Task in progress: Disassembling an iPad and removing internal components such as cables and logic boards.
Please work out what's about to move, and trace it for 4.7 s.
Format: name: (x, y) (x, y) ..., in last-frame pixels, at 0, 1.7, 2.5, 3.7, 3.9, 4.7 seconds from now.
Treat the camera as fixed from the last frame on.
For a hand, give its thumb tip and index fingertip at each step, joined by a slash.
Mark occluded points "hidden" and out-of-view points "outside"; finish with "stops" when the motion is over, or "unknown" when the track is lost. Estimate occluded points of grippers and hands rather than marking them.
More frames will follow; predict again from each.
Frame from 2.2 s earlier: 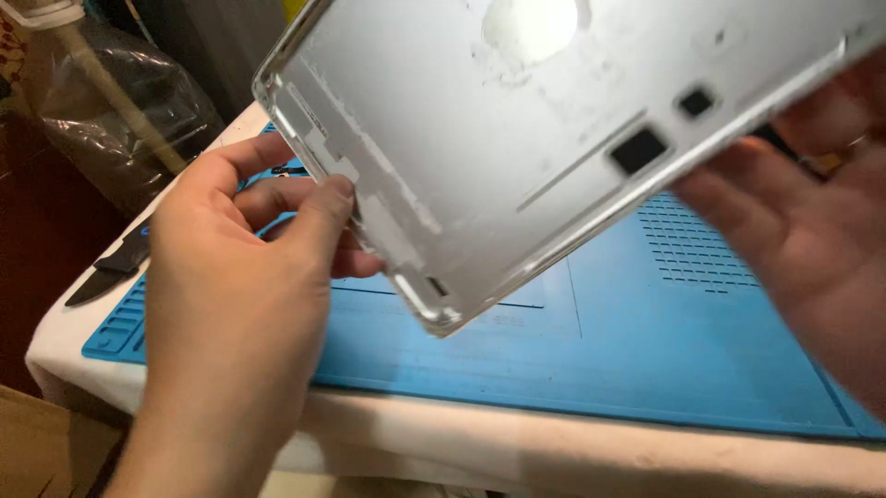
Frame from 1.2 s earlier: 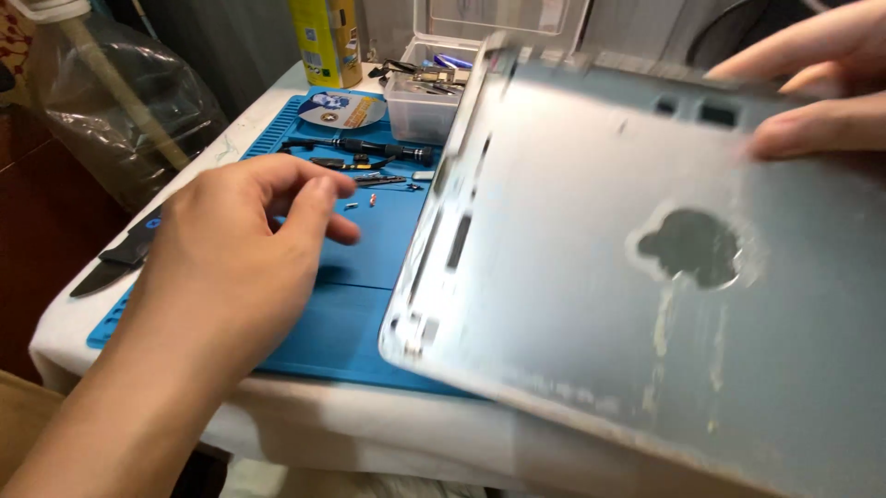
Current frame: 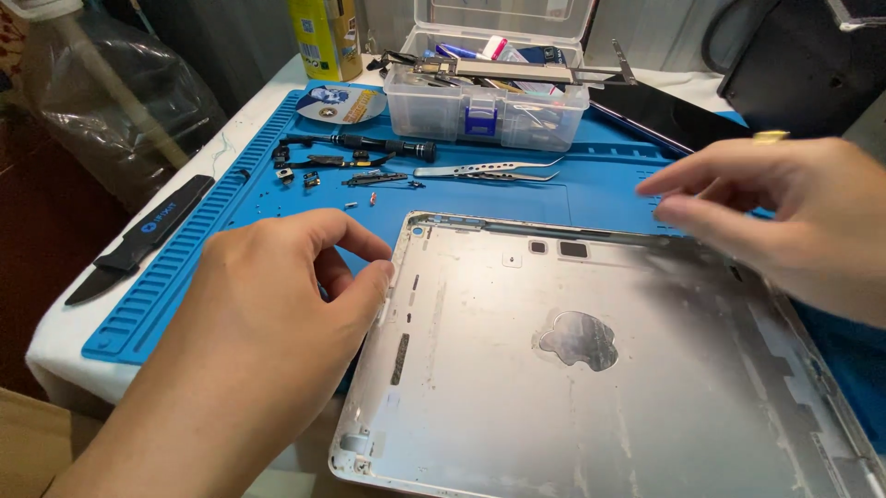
silver iPad back housing: (577, 340) (578, 340) (579, 328) (593, 323) stops
curved metal tweezers: (487, 170) (487, 170) (487, 170) (487, 170) (487, 170) (238, 181)
left hand: (377, 278)/(381, 285) (384, 277)/(380, 276) (398, 286)/(385, 277) (261, 192)/(272, 182) (426, 167)/(438, 152) (237, 197)/(215, 158)
right hand: (675, 217)/(648, 202) outside/(868, 95) (579, 224)/(563, 222) (544, 220)/(534, 215) (548, 222)/(541, 224) (541, 218)/(533, 221)

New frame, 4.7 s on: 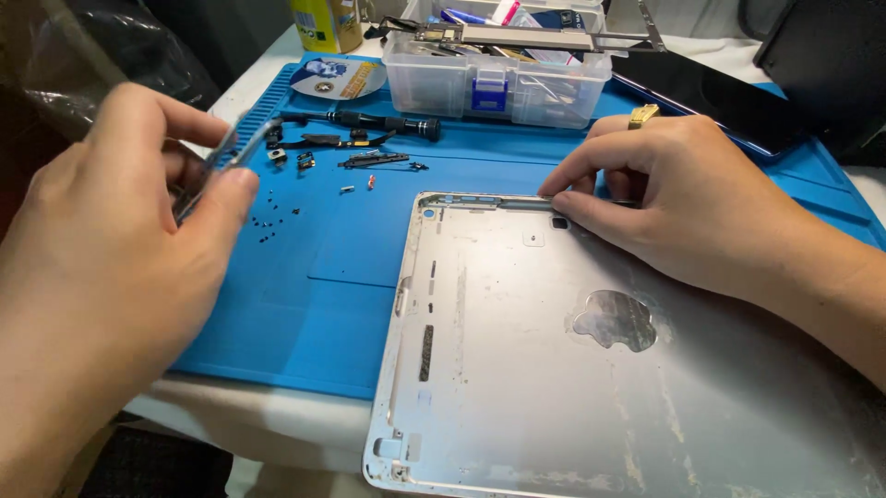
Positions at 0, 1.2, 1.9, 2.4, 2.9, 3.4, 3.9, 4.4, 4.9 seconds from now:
curved metal tweezers: (219, 166) (324, 176) (375, 193) (394, 188) (394, 178) (399, 185) (399, 184) (394, 186) (393, 196)
tiny copper-colored component: (371, 181) (371, 181) hidden hidden (464, 181) (464, 188) (467, 184) (468, 190) (462, 196)
left hand: (223, 185)/(197, 140) (316, 186)/(325, 180) (391, 200)/(401, 195) (398, 187)/(412, 186) (404, 171)/(411, 176) (407, 180)/(418, 182) (404, 183)/(418, 182) (408, 199)/(418, 187) (413, 209)/(419, 201)
right hand: (561, 204)/(552, 208) (567, 207)/(551, 207) (492, 213)/(472, 200) (487, 207)/(471, 198) (474, 219)/(472, 191) (473, 203)/(479, 201) (482, 203)/(484, 200) (479, 211)/(488, 208) (478, 217)/(484, 214)

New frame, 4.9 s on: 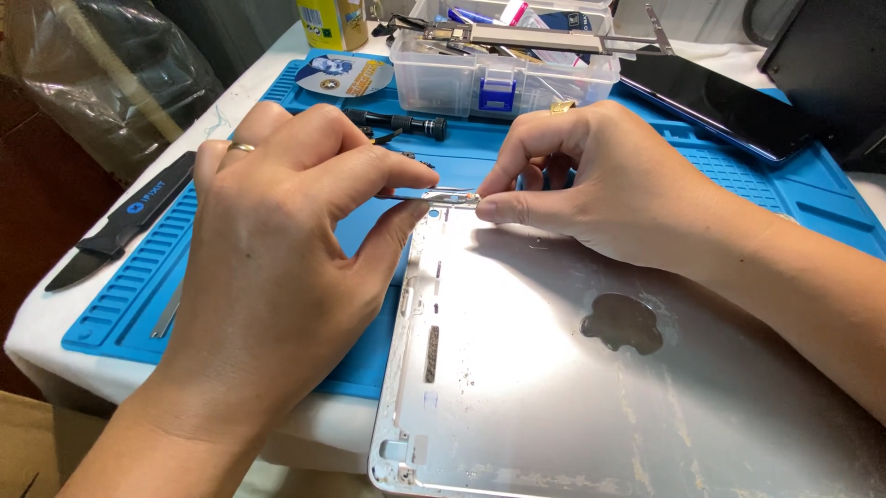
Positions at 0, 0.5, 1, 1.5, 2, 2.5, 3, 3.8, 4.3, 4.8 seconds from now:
curved metal tweezers: (404, 195) (405, 193) (403, 193) (405, 194) (405, 195) (402, 190) (400, 191) (388, 189) stops
left hand: (423, 209)/(430, 200) (421, 203)/(424, 206) (421, 203)/(424, 206) (421, 202)/(425, 207) (421, 202)/(425, 207) (419, 198)/(423, 203) (420, 203)/(426, 198) (390, 196)/(400, 202) (396, 197)/(406, 199) (397, 196)/(407, 197)
right hand: (486, 217)/(492, 215) (487, 218)/(492, 215) (487, 215)/(496, 214) (486, 220)/(492, 220) (486, 216)/(491, 214) (487, 214)/(492, 213) (484, 209)/(489, 210) (477, 204)/(459, 195) (472, 196)/(462, 197) (468, 197)/(468, 201)

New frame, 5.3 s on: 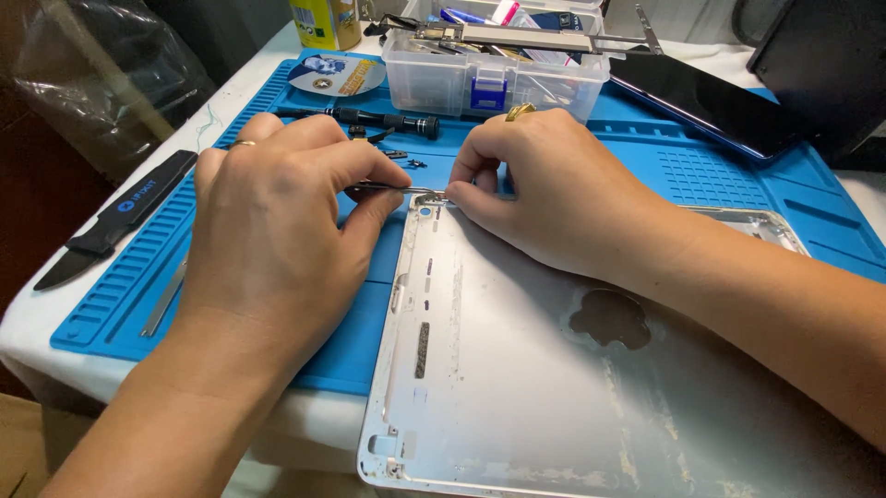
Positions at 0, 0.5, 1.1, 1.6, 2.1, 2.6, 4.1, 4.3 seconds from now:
curved metal tweezers: (377, 185) (379, 189) (378, 187) (376, 188) (379, 185) (386, 155) (353, 162) (357, 163)
tiny copper-colored component: hidden hidden hidden hidden (456, 193) (453, 136) (441, 163) (442, 164)
left hand: (388, 190)/(395, 196) (390, 192)/(396, 196) (388, 194)/(394, 199) (387, 193)/(391, 195) (387, 196)/(397, 198) (384, 163)/(393, 168) (373, 164)/(378, 161) (376, 164)/(380, 173)
right hand: (459, 192)/(465, 198) (462, 199)/(459, 199) (463, 207)/(469, 203) (466, 201)/(460, 199) (474, 202)/(456, 195) (457, 174)/(452, 148) (460, 179)/(456, 162) (461, 179)/(455, 166)

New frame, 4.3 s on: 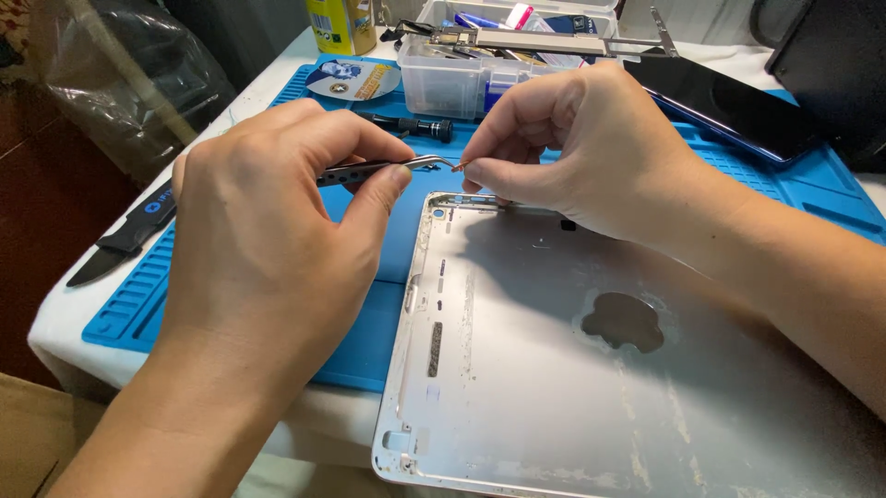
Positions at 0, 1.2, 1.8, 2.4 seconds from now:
curved metal tweezers: (377, 167) (390, 180) stops
tiny copper-colored component: (458, 167) (460, 195) hidden hidden
left hand: (395, 168)/(398, 177) (407, 187)/(413, 187) (404, 182)/(408, 187) (409, 187)/(415, 187)
right hand: (476, 182)/(470, 170) (481, 201)/(466, 197) (470, 202)/(472, 200) (476, 206)/(473, 206)

